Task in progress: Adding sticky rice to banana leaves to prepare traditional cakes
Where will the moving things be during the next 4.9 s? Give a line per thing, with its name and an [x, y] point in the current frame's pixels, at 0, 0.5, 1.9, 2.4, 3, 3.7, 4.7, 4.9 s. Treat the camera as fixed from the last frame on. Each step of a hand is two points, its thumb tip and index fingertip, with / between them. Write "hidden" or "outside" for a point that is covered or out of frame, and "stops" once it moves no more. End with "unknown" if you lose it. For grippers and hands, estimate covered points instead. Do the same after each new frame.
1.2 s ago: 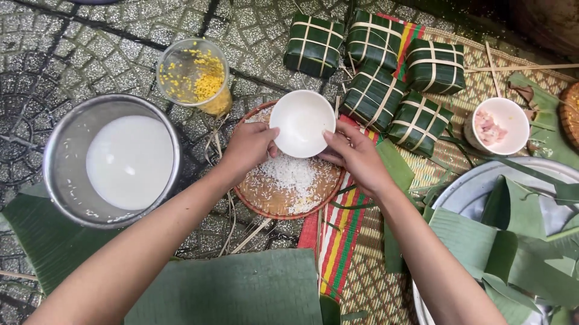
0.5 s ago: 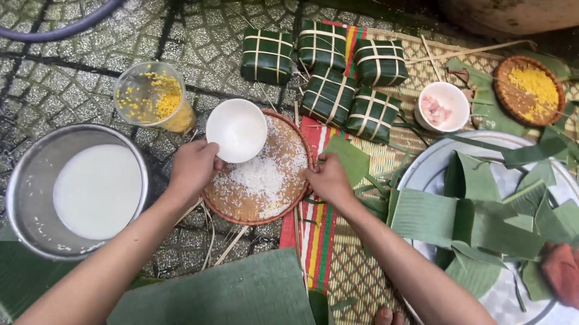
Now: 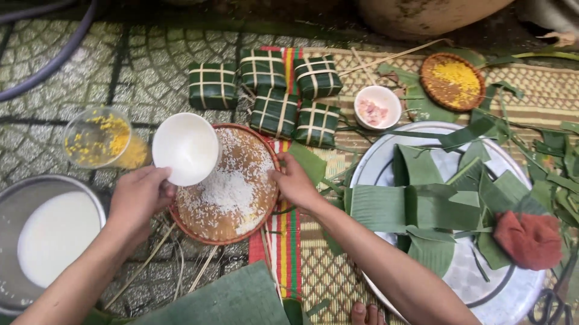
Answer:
empty white bowl: [185, 149] [277, 131] [377, 130] stops
round woven tray of white sticky rice: [224, 184] [452, 108] [556, 129] stops
left hand: [166, 169]/[175, 179] [247, 158]/[251, 170] [340, 148]/[346, 144] [476, 172]/[454, 163] [439, 236]/[460, 194] [428, 193]/[427, 194] [407, 178]/[407, 167] [408, 184]/[406, 168]
right hand: [271, 172]/[274, 157] [500, 145]/[505, 144] [517, 158]/[509, 153] [521, 177]/[472, 174] [535, 184]/[454, 181] [463, 194]/[466, 160] [492, 165]/[448, 163] [477, 186]/[442, 174]

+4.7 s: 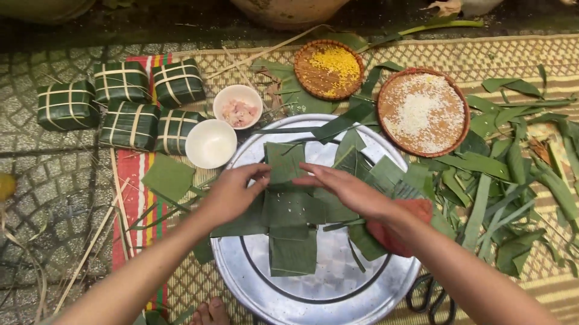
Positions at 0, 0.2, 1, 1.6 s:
right hand: [317, 166]/[299, 164] [307, 187]/[294, 175] [427, 141]/[420, 155] [439, 146]/[437, 148]

